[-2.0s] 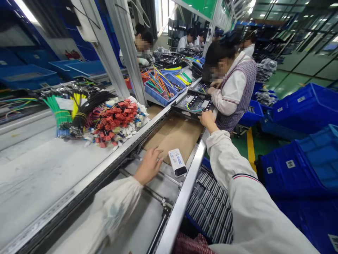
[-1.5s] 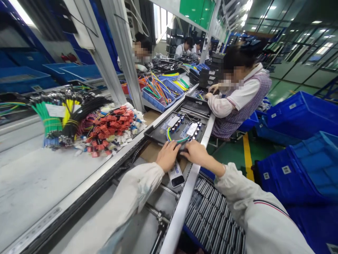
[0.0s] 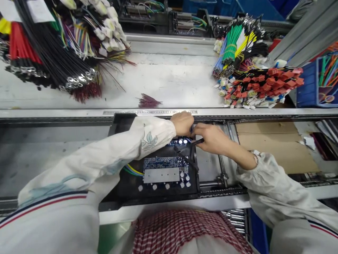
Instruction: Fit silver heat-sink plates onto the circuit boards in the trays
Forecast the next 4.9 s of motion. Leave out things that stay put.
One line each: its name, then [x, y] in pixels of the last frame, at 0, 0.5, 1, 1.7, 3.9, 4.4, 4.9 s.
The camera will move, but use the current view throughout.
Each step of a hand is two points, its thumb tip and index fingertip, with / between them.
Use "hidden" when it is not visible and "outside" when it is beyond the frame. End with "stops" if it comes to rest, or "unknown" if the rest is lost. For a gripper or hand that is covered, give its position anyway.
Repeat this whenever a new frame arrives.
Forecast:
black tray with two circuit boards: [155, 159] [143, 162] [143, 162] [143, 162] hidden hidden [146, 158]
black tweezers: [198, 142] [190, 144] [185, 134] [186, 132] [188, 136] [186, 137] [205, 154]
left hand: [193, 133]/[190, 128] [177, 120]/[176, 119] [177, 127]/[178, 129] [153, 147]/[155, 141] unknown
right hand: [197, 142]/[192, 138] [192, 144]/[190, 137] [178, 128]/[174, 123] [187, 133]/[182, 132] [190, 136]/[183, 134] [190, 137]/[182, 135] [201, 153]/[199, 154]

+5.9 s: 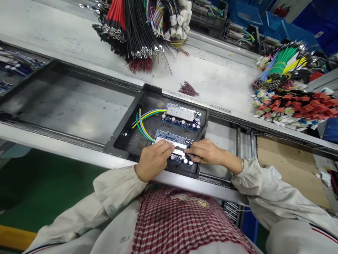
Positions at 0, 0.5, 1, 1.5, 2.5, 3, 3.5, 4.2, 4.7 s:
black tray with two circuit boards: [161, 134] [161, 134] [161, 134] [151, 131] [43, 97] hidden hidden hidden hidden
black tweezers: [184, 150] [199, 144] [189, 113] [197, 135] [103, 111] hidden hidden [283, 161] [225, 149]
left hand: [163, 151]/[176, 149] [169, 120]/[183, 119] [169, 118]/[181, 121] [115, 124]/[111, 117] unknown
right hand: [188, 157]/[183, 153] [196, 146]/[196, 144] [187, 113]/[191, 115] [184, 138]/[192, 144] [87, 114]/[100, 120] unknown

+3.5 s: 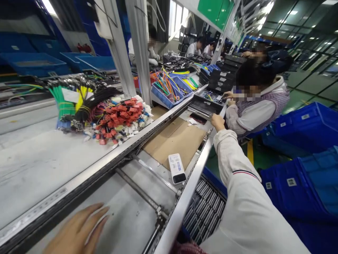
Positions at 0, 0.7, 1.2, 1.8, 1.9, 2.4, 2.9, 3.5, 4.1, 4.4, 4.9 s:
black tray with two circuit boards: [211, 99] [211, 99] [211, 99] [211, 99] [211, 99] [211, 99] [211, 99] [211, 99] [196, 113] [186, 127] [153, 172]
black tweezers: hidden [175, 139] [128, 208] [119, 215] [121, 212] [126, 208] [126, 208] hidden hidden hidden hidden
silver heat-sink plate: hidden hidden hidden hidden hidden hidden hidden [219, 181] [227, 185] [231, 172] [207, 157]
left hand: [102, 223]/[116, 207] [174, 169]/[176, 168] [120, 207]/[133, 196] [103, 227]/[122, 205] [112, 221]/[126, 201] [182, 216]/[190, 199] [179, 216]/[190, 200] [190, 174]/[193, 162] [207, 133]/[207, 127] [193, 154]/[196, 146] outside/[149, 224]
right hand: [207, 121]/[210, 119] [174, 142]/[176, 140] [165, 164]/[160, 157] [208, 115]/[211, 114] [210, 113]/[213, 112] [204, 181]/[207, 179] [195, 187]/[195, 183] [223, 175]/[223, 178] [229, 193]/[223, 187] [231, 181]/[224, 168] [209, 164]/[203, 156]

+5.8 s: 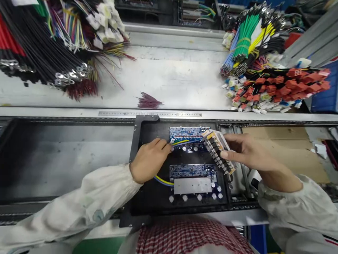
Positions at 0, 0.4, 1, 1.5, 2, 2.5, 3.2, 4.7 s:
silver heat-sink plate: [219, 152] [204, 141] [194, 131] [189, 125] [183, 139] [180, 140] [180, 138] [208, 137]
left hand: [168, 151]/[169, 149] [163, 144]/[167, 145] [163, 142]/[169, 143] [163, 142]/[168, 143] [160, 144]/[162, 148] [161, 145]/[166, 148] [165, 133]/[167, 145] [182, 141]/[198, 136]
right hand: [219, 155]/[214, 151] [202, 144]/[199, 138] [194, 142]/[193, 126] [189, 135]/[188, 120] [186, 143]/[181, 133] [186, 140]/[180, 136] [187, 135]/[182, 137] [225, 140]/[216, 134]

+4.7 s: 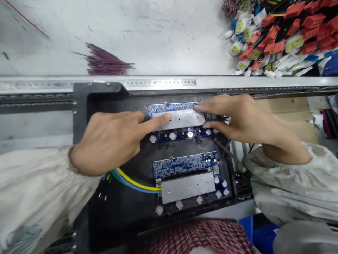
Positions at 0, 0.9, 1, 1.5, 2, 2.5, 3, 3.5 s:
silver heat-sink plate: [178, 119] [179, 119] [179, 118] [180, 119] [177, 119] [178, 120] [175, 123] [149, 128]
left hand: [135, 129]/[164, 118] [133, 125]/[168, 118] [134, 126]/[168, 117] [136, 127]/[168, 118] [137, 128]/[168, 118] [137, 130]/[169, 119] [137, 130]/[168, 122] [132, 137]/[143, 120]
right hand: [206, 122]/[192, 112] [199, 142]/[204, 128] [197, 143]/[205, 127] [196, 142]/[206, 129] [199, 127]/[189, 115] [191, 124]/[175, 112] [187, 127]/[173, 118] [165, 129]/[150, 124]

